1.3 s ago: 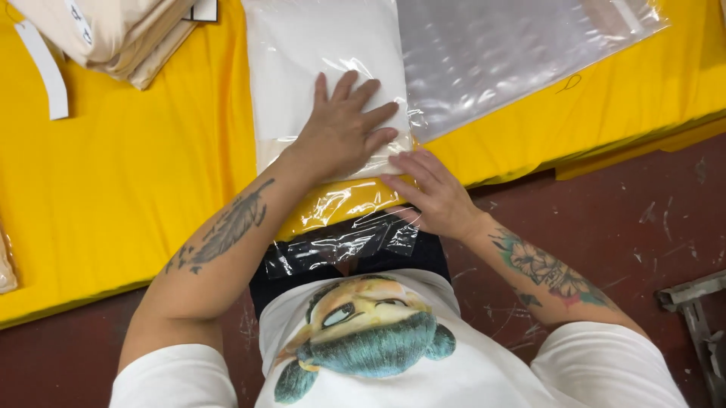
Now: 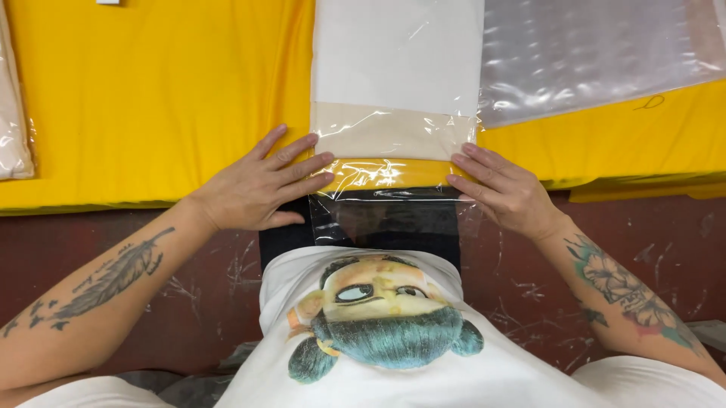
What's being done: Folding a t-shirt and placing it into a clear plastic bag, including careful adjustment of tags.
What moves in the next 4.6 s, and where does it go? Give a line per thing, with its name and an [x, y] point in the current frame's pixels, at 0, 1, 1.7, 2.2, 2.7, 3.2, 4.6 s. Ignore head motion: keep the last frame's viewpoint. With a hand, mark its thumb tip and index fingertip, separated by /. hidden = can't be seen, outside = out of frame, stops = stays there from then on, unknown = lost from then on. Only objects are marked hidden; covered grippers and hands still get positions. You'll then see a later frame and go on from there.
folded cream t-shirt in clear plastic bag: [397, 66] [393, 51] [394, 42] [388, 39] [393, 36] [356, 91] [351, 90]
left hand: [306, 213]/[333, 175] [310, 94]/[308, 94] [414, 122]/[417, 86] [374, 87]/[362, 41] [307, 78]/[327, 53] [270, 5]/outside [281, 88]/[265, 56]
right hand: [459, 193]/[447, 176] [483, 94]/[472, 104] [488, 85]/[484, 90] [474, 65]/[479, 73] [483, 34]/[460, 36] [418, 76]/[416, 56] [409, 99]/[409, 76]

